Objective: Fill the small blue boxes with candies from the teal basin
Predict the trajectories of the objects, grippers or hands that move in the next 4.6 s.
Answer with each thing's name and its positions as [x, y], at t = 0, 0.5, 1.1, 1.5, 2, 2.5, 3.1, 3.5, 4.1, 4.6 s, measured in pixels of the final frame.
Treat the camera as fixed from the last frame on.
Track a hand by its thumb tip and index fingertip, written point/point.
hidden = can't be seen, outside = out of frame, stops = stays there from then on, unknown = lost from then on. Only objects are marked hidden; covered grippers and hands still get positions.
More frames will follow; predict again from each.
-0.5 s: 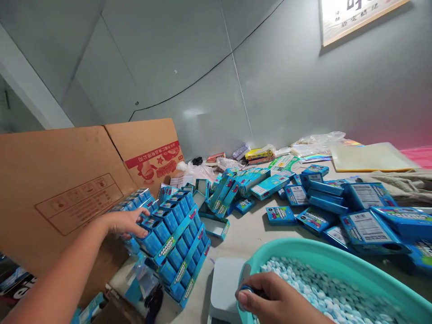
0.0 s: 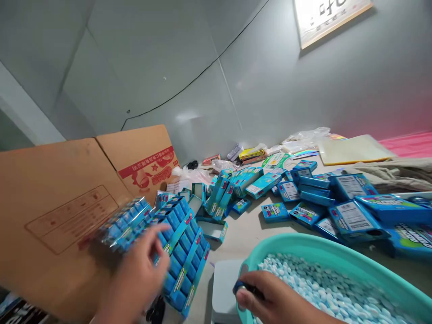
handful of round blue lids: [244, 290] [238, 288] [253, 305] [253, 303] [261, 296] [259, 290] [245, 278] [256, 289] [244, 292] [261, 286]
round blue lid: hidden [234, 290] [234, 288] [236, 284] [224, 278] [145, 236] hidden hidden hidden hidden
left hand: [170, 249]/[173, 234] [237, 305]/[234, 282] [236, 290]/[239, 289] [236, 285]/[237, 292] [216, 282]/[215, 287] [157, 233]/[151, 226] [160, 232]/[151, 231] [159, 234]/[153, 236] [241, 295]/[240, 264] [154, 213]/[156, 212]
right hand: [229, 291]/[237, 301] [230, 280]/[241, 304] [230, 275]/[241, 289] [232, 270]/[241, 282] [235, 261]/[243, 272] [236, 255]/[245, 269] [233, 258]/[245, 270] [235, 259]/[243, 270] [231, 270]/[242, 282] [234, 260]/[240, 263]

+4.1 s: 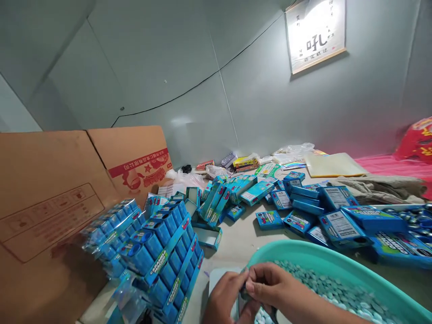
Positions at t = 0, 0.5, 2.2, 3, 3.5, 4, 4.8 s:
handful of round blue lids: [257, 302] [272, 295] hidden [261, 290] [265, 287] [269, 284] [266, 268]
left hand: [249, 306]/[248, 272] [156, 216]/[156, 215] [180, 229]/[180, 228] [167, 214]/[162, 216] [258, 281]/[271, 286] [252, 277]/[274, 266] [175, 199]/[171, 201]
right hand: [244, 277]/[251, 291] [244, 267]/[247, 271] [238, 270]/[244, 280] [241, 270]/[251, 281] unknown

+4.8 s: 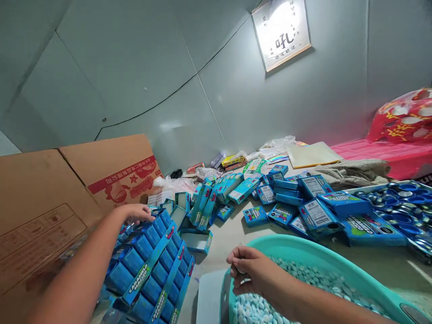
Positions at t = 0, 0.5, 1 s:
handful of round blue lids: [240, 269] [240, 275] [239, 281]
left hand: [158, 209]/[154, 211] [160, 201]/[157, 203] unknown
right hand: [228, 262]/[230, 262] [225, 271]/[226, 273] [230, 269]/[227, 268]

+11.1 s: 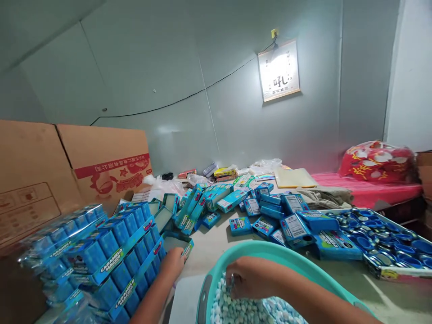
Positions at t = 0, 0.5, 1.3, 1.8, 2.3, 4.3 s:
small blue candy box: [240, 225] [240, 225] [240, 225] [242, 222] [234, 258] [240, 265]
empty blue display tray: [178, 244] [163, 288] hidden hidden [171, 279] [171, 279]
left hand: [187, 255]/[184, 252] outside [219, 233]/[223, 237] [246, 222]/[243, 220] [240, 271]/[239, 244] [249, 267]/[237, 247]
right hand: [237, 301]/[228, 289] [239, 300]/[232, 293] outside/[237, 313] [262, 314]/[251, 289] [247, 306]/[246, 271] outside/[240, 295]

